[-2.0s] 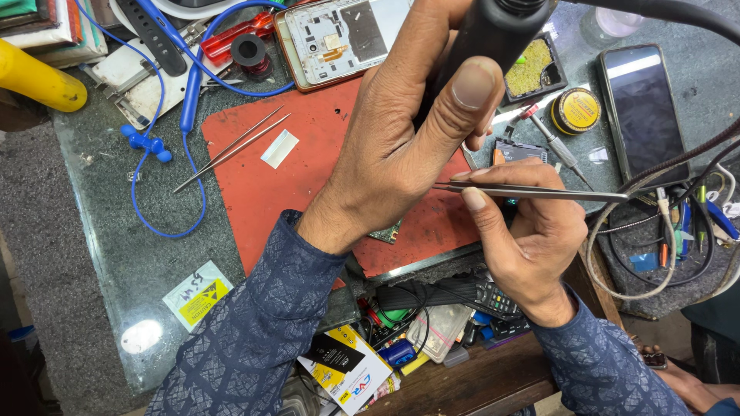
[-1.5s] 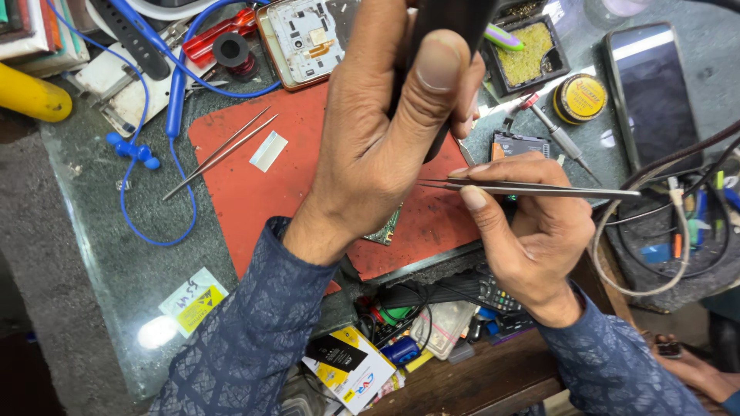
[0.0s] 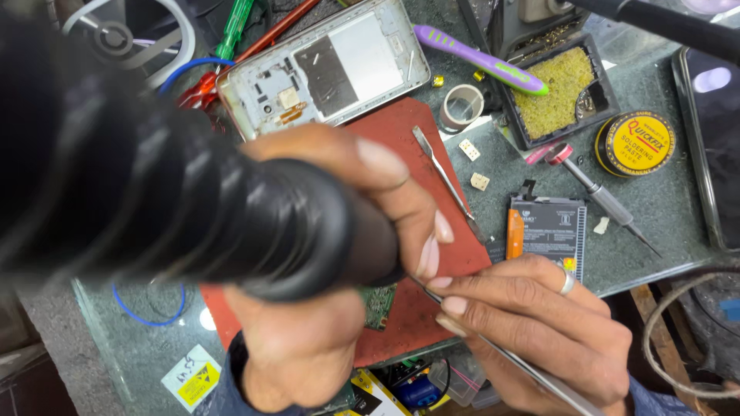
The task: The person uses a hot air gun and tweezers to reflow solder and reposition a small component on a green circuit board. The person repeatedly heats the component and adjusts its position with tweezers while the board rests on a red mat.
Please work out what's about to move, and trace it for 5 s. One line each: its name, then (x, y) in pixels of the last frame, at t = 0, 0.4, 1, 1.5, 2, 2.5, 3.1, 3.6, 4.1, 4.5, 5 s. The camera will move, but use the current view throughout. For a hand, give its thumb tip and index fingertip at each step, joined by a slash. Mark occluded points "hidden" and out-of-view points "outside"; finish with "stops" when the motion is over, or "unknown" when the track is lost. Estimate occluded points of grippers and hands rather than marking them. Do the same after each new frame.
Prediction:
black hot air gun: (324, 229) (360, 200) (391, 178) (401, 171) (407, 165) (412, 164) (413, 161) (411, 160) (378, 183) stops
long steel tweezers: (515, 361) (516, 356) (525, 341) (526, 339) (529, 339) (528, 338) (528, 337) (532, 340) (593, 325) (548, 128) hidden
left hand: (351, 280)/(349, 163) (329, 332)/(336, 125) (363, 293)/(379, 137) (372, 276)/(404, 140) (373, 269)/(400, 135) (377, 269)/(404, 135) (377, 265)/(403, 131) (377, 265)/(407, 135) (387, 264)/(417, 130) (396, 264)/(426, 129) (399, 265)/(427, 133)
right hand: (448, 311)/(456, 292) (445, 308)/(454, 300) (453, 293)/(460, 291) (455, 295)/(462, 293) (453, 293)/(460, 291) (454, 294)/(461, 287) (453, 293)/(462, 288) (455, 294)/(463, 291) (486, 290)/(506, 271) (475, 207)/(472, 195) (453, 180)/(481, 203)

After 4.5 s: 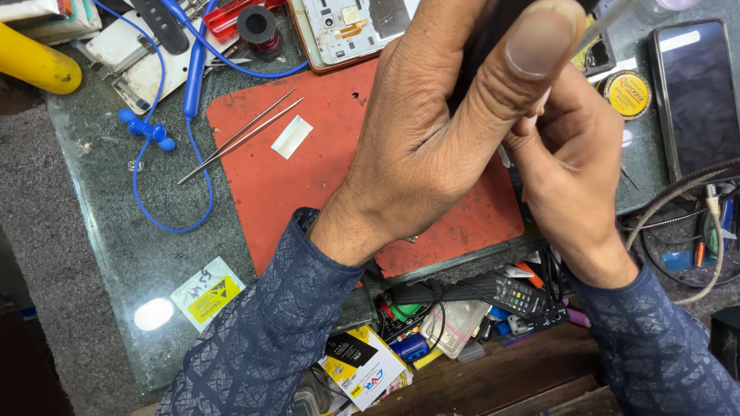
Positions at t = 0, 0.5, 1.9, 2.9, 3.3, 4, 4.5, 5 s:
long steel tweezers: (584, 40) hidden hidden hidden hidden hidden (569, 40) (592, 154)
left hand: (512, 75)/(521, 1) (511, 80)/(520, 6) (511, 76)/(521, 9) (515, 76)/(521, 12) (515, 76)/(521, 12) (516, 75)/(523, 11) (515, 76)/(522, 10) (536, 50)/outside
right hand: (512, 116)/(510, 106) (481, 111)/(503, 131) (477, 110)/(505, 139) (478, 110)/(509, 136) (479, 112)/(506, 136) (479, 112)/(505, 136) (505, 105)/(517, 110) (544, 153)/(575, 148)

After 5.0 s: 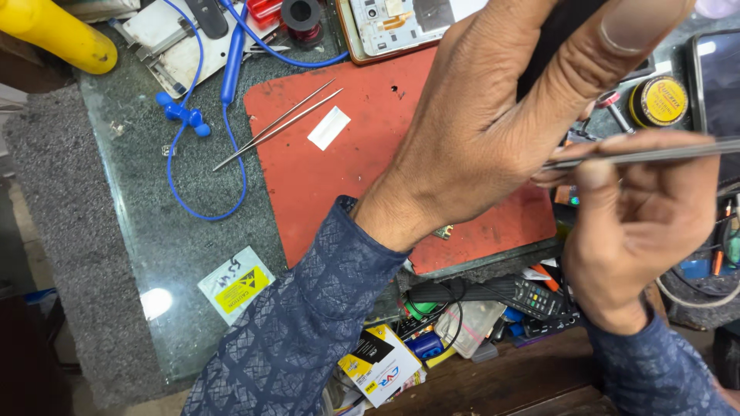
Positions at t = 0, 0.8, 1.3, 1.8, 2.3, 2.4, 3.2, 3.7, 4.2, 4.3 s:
black hot air gun: (561, 29) (576, 21) (576, 23) (575, 21) (573, 21) (573, 21) (581, 23) stops
long steel tweezers: (642, 156) (617, 215) (614, 215) (612, 212) (612, 212) (612, 212) (605, 209) (596, 209) stops
left hand: (622, 45)/outside (600, 61)/outside (594, 66)/outside (593, 68)/(610, 4) (593, 68)/(613, 13) (591, 70)/(611, 15) (587, 81)/(603, 50) (592, 79)/(611, 51) (587, 81)/(606, 53) (587, 81)/(603, 56)
right hand: (591, 154)/(622, 149) (528, 198)/(566, 190) (525, 199)/(564, 191) (524, 197)/(560, 191) (526, 198)/(563, 191) (525, 197)/(562, 190) (526, 193)/(557, 190) (521, 193)/(550, 185) stops

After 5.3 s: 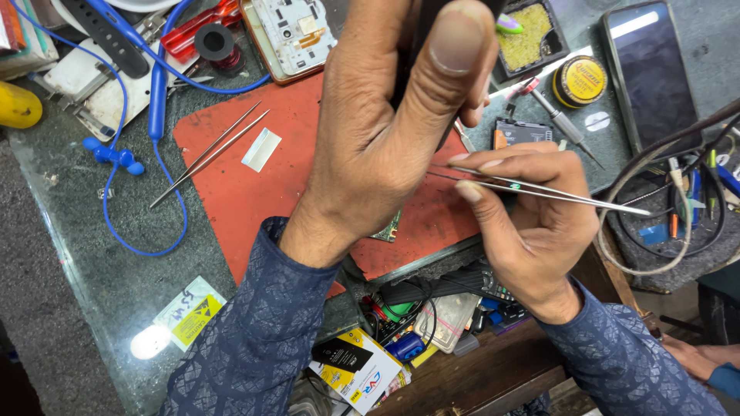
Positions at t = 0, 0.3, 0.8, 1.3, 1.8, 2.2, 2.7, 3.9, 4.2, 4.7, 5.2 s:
black hot air gun: (428, 23) (428, 22) (444, 14) (455, 16) (440, 22) (438, 20) (429, 26) (424, 29) stops
long steel tweezers: (538, 190) (563, 185) (534, 213) (517, 231) (513, 227) (535, 215) (531, 211) (504, 223) stops
left hand: (436, 76)/(466, 49) (432, 73)/(469, 48) (433, 78)/(473, 25) (434, 88)/(469, 19) (432, 81)/(472, 36) (430, 83)/(471, 28) (429, 82)/(471, 48) (429, 88)/(458, 55) (430, 86)/(461, 58) stops
right hand: (468, 187)/(503, 171) (500, 164)/(549, 151) (486, 187)/(523, 181) (466, 200)/(485, 194) (461, 204)/(471, 188) (489, 192)/(497, 178) (478, 192)/(483, 181) (446, 201)/(453, 188) stops

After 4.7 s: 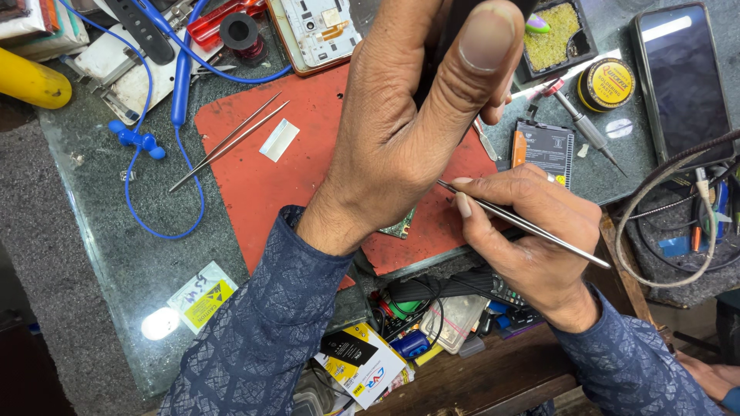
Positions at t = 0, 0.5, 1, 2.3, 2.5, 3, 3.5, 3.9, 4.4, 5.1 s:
black hot air gun: (454, 18) (454, 18) (469, 17) (460, 16) (457, 15) (450, 19) (441, 26) (421, 83) (380, 78) (369, 39)
long steel tweezers: (521, 223) (524, 223) (553, 224) (544, 215) (540, 212) (534, 202) (531, 203) (558, 211) (533, 209) (539, 165)
left hand: (462, 71)/(491, 47) (459, 75)/(493, 45) (464, 78)/(508, 29) (467, 68)/(496, 31) (472, 61)/(499, 34) (460, 67)/(490, 51) (471, 46)/(480, 58) (405, 16)/(438, 74) (337, 21)/(408, 56) (366, 96)/(420, 43)
right hand: (461, 197)/(468, 185) (464, 198)/(470, 186) (500, 196)/(509, 184) (492, 188)/(500, 182) (486, 185)/(495, 175) (482, 181)/(491, 162) (480, 186)/(497, 162) (517, 191)/(518, 173) (508, 196)/(512, 176) (501, 159)/(507, 133)

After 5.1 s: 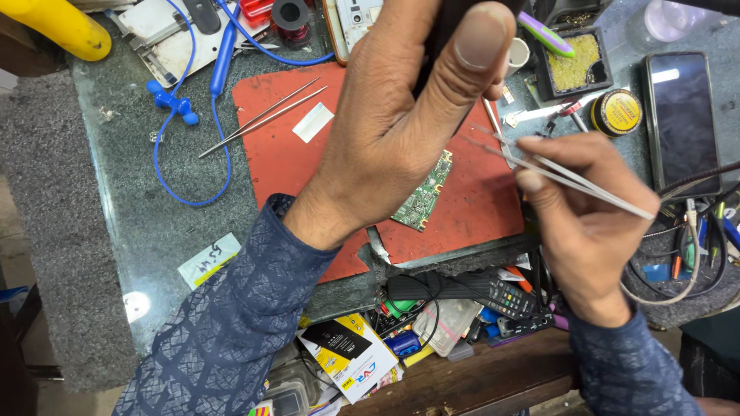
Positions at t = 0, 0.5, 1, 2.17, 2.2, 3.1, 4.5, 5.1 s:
black hot air gun: (451, 25) (472, 6) (478, 10) (488, 20) (489, 21) (491, 13) (501, 6) (506, 9)
long steel tweezers: (557, 173) (556, 169) (537, 177) (534, 182) (534, 182) (528, 180) (524, 184) (523, 186)
left hand: (450, 72)/(485, 40) (449, 76)/(483, 3) (451, 81)/(468, 3) (460, 95)/(471, 9) (460, 95)/(469, 8) (478, 76)/(492, 2) (499, 64)/(501, 31) (503, 65)/(501, 40)
right hand: (523, 164)/(530, 141) (511, 161)/(529, 144) (497, 179)/(511, 168) (492, 181)/(506, 163) (491, 180)/(505, 164) (492, 178)/(507, 164) (486, 185)/(498, 163) (486, 186)/(497, 164)

